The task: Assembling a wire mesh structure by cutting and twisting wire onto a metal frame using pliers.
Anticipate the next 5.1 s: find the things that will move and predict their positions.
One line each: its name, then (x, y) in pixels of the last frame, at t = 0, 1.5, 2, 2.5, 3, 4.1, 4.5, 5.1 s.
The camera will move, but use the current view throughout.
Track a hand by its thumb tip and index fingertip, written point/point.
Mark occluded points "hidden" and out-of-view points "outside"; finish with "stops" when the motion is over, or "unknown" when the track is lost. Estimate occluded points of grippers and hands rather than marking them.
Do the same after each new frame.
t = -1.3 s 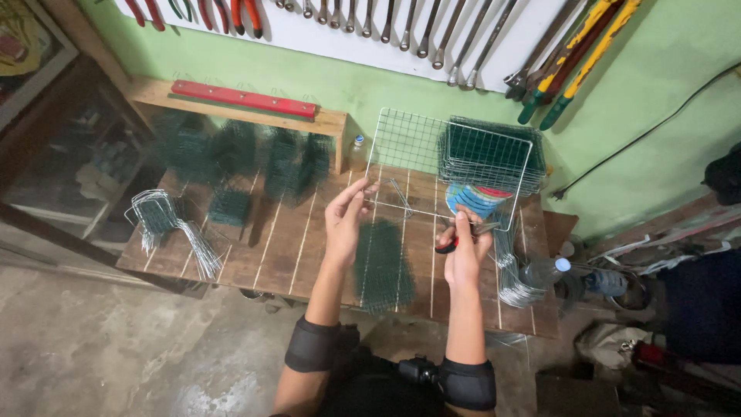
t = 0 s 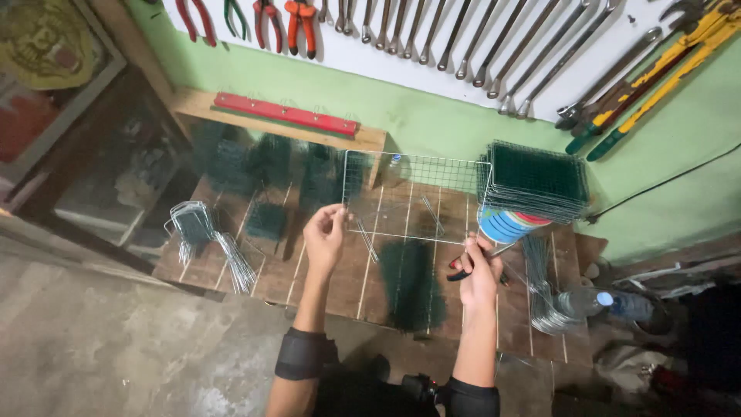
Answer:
wire frame panel with green mesh attached: (415, 197) (366, 200) (370, 213) (400, 232) (448, 229) (540, 170) (528, 172) (524, 176)
red-handled pliers: (472, 266) (427, 247) (427, 262) (461, 282) (507, 272) (597, 213) (580, 201) (575, 207)
left hand: (342, 212)/(344, 208) (293, 189)/(298, 171) (305, 216)/(296, 173) (344, 239)/(335, 210) (404, 237)/(393, 209) (516, 195)/(508, 170) (508, 190)/(503, 168) (505, 192)/(500, 172)
right hand: (471, 242)/(473, 235) (407, 235)/(412, 230) (410, 249)/(413, 247) (444, 270)/(450, 268) (500, 267)/(504, 262) (581, 212)/(590, 193) (567, 202)/(587, 185) (566, 204)/(582, 191)

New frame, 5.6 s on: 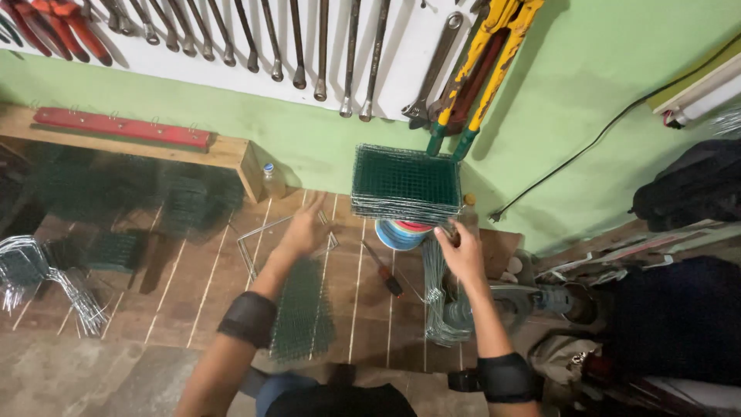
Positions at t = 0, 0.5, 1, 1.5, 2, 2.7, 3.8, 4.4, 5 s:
red-handled pliers: (453, 234) (378, 245) (327, 248) (328, 244) (335, 246) (325, 242) (316, 255) (306, 310) (310, 308)
rectangular silver wire frame: hidden hidden hidden (283, 238) (285, 238) (264, 231) (242, 226) (174, 192) (157, 188)
loose pile of green mesh sheets: (300, 310) (300, 310) (300, 310) (300, 310) (300, 310) (300, 310) (300, 310) (300, 310) (272, 305)
left hand: (336, 227)/(324, 189) (239, 248)/(225, 219) (227, 260)/(233, 244) (246, 253)/(242, 254) (248, 252)/(245, 252) (210, 232)/(204, 232) (170, 267)/(171, 219) (129, 238)/(121, 208) (112, 242)/(102, 214)
right hand: (437, 230)/(450, 220) (365, 241)/(373, 234) (320, 249)/(325, 247) (324, 244)/(330, 237) (326, 244)/(334, 246) (315, 236)/(319, 238) (308, 234)/(313, 242) (291, 311)/(315, 298) (297, 312)/(313, 315)

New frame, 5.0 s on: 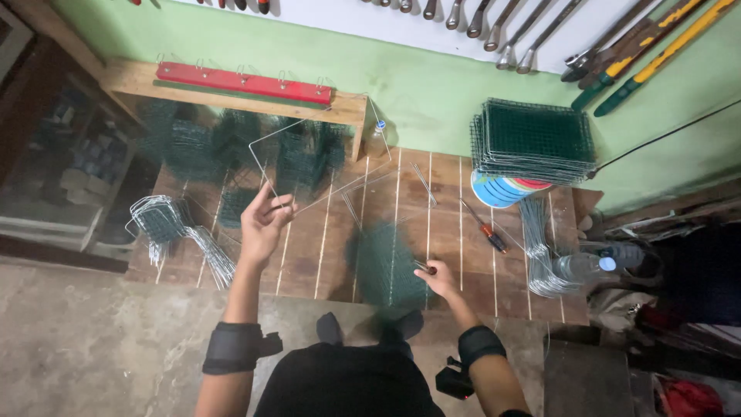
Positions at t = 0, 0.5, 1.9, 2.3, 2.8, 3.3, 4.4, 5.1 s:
red-handled pliers: (426, 269) (441, 265) (445, 253) (452, 255) (460, 257) (474, 250) (495, 228) (482, 232)
rectangular silver wire frame: (321, 154) (315, 158) (329, 163) (318, 164) (315, 163) (297, 173) (409, 169) (492, 178)
green wire mesh sheet: hidden hidden (424, 227) (425, 225) (431, 220) (433, 189) (522, 142) (498, 164)
loose pile of green mesh sheets: (389, 266) (401, 264) (423, 230) stops
left hand: (287, 209)/(269, 182) (283, 216)/(264, 187) (294, 218)/(278, 188) (282, 223)/(266, 193) (275, 222)/(259, 190) (255, 220)/(245, 197) (358, 197)/(352, 175) (436, 214)/(448, 191)
right hand: (414, 273)/(429, 276) (427, 267)/(443, 268) (426, 252)/(446, 258) (437, 250)/(447, 253) (456, 240)/(458, 239) (466, 230)/(463, 225) (497, 212)/(502, 203) (460, 229)/(467, 220)

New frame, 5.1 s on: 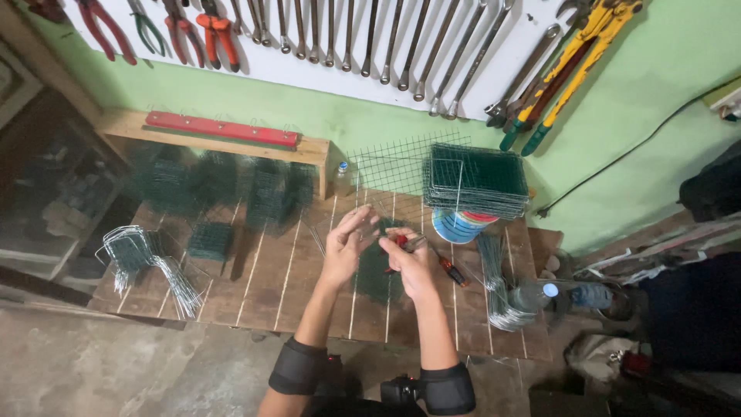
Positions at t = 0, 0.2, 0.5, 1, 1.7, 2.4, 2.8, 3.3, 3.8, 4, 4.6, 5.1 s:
red-handled pliers: (404, 246) (427, 251) (447, 252) (462, 259) (466, 259) (464, 256) (459, 257) (454, 258) (454, 254) (455, 259) (446, 257) (442, 258)
rectangular silver wire frame: (408, 197) (410, 193) (404, 196) (418, 200) (408, 201) (409, 196) (405, 200) (399, 203) (390, 198) (395, 200) (378, 199) (378, 197)
green wire mesh sheet: (411, 185) (411, 179) (407, 188) (418, 194) (417, 191) (414, 191) (410, 193) (408, 198) (398, 193) (402, 192) (383, 193) (382, 190)
left hand: (360, 228)/(370, 209) (352, 226)/(359, 203) (344, 221)/(356, 203) (352, 225)/(358, 207) (341, 213)/(336, 197) (337, 216)/(337, 190) (331, 219)/(334, 194) (347, 229)/(325, 202) (339, 225)/(306, 198) (340, 224)/(301, 199) (347, 236)/(281, 219) (346, 233)/(311, 210)
right hand: (384, 243)/(391, 235) (418, 231)/(418, 233) (462, 223)/(460, 230) (466, 237)/(467, 241) (465, 239)/(467, 239) (462, 236)/(482, 219) (454, 238)/(471, 221) (446, 241)/(464, 223) (448, 237)/(457, 219) (448, 238)/(457, 220) (436, 239)/(446, 218) (432, 241)/(441, 216)

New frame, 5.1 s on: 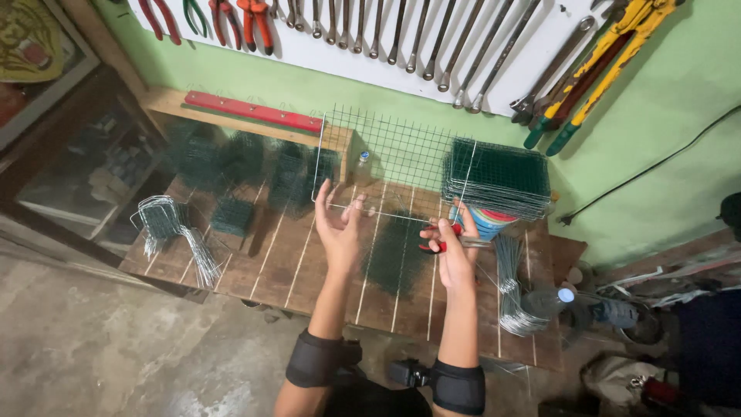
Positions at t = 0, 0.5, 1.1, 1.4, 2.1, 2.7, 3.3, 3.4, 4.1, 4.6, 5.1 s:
red-handled pliers: (453, 240) (457, 241) (464, 239) (461, 239) (460, 240) (457, 241) (459, 241) (461, 240) (501, 249) (480, 249) (465, 246)
rectangular silver wire frame: (394, 173) (396, 173) (399, 176) (398, 173) (396, 172) (394, 176) (396, 176) (397, 177) (358, 187) (379, 183) (399, 178)
green wire mesh sheet: (398, 166) (402, 168) (402, 170) (400, 166) (398, 166) (397, 171) (398, 170) (399, 172) (361, 184) (381, 181) (399, 179)
left hand: (359, 203)/(328, 179) (350, 203)/(297, 180) (361, 210)/(307, 182) (357, 207)/(305, 179) (350, 206)/(315, 181) (349, 208)/(318, 188) (323, 203)/(319, 185) (321, 202)/(318, 185) (294, 210)/(296, 197) (316, 209)/(314, 196) (326, 210)/(331, 203)
right hand: (444, 221)/(456, 199) (447, 223)/(459, 202) (451, 220)/(465, 196) (451, 220)/(464, 196) (448, 221)/(459, 200) (444, 221)/(454, 203) (444, 222)/(454, 206) (446, 221)/(454, 209) (496, 225)/(501, 218) (481, 229)/(485, 225) (470, 226)/(470, 219)

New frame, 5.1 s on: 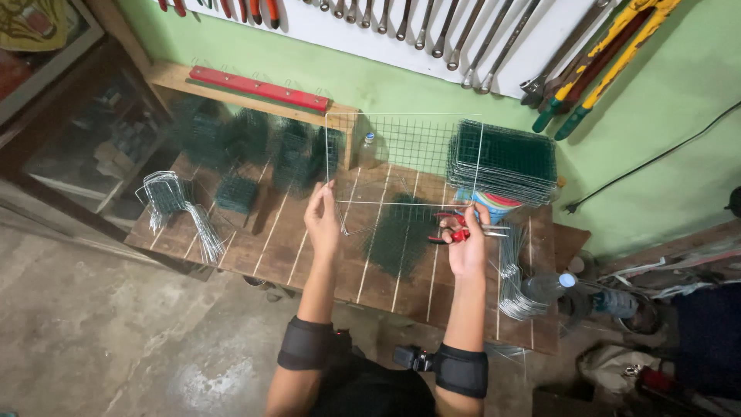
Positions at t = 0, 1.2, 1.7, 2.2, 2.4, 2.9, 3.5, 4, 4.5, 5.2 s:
red-handled pliers: (467, 231) (457, 224) (467, 229) (469, 234) (472, 239) (466, 237) (446, 222) (441, 218) (439, 211) (419, 207)
rectangular silver wire frame: (403, 160) (390, 150) (397, 155) (400, 160) (407, 160) (401, 158) (378, 144) (376, 136) (378, 129) (372, 129)
green wire mesh sheet: (403, 161) (393, 148) (399, 153) (402, 157) (409, 156) (404, 156) (381, 141) (379, 133) (381, 124) (374, 126)
left hand: (328, 191)/(333, 183) (356, 192)/(322, 163) (381, 201)/(379, 180) (387, 203)/(382, 180) (392, 204)/(386, 178) (390, 205)/(379, 176) (367, 187)/(352, 157) (363, 179)/(348, 149) (373, 170)/(355, 139) (366, 174)/(346, 142)
right hand: (473, 210)/(473, 203) (448, 207)/(455, 195) (454, 211)/(459, 200) (459, 215)/(461, 206) (462, 219)/(465, 207) (455, 219)/(460, 207) (431, 205)/(439, 192) (428, 198)/(445, 184) (408, 197)/(465, 167) (403, 190)/(403, 180)

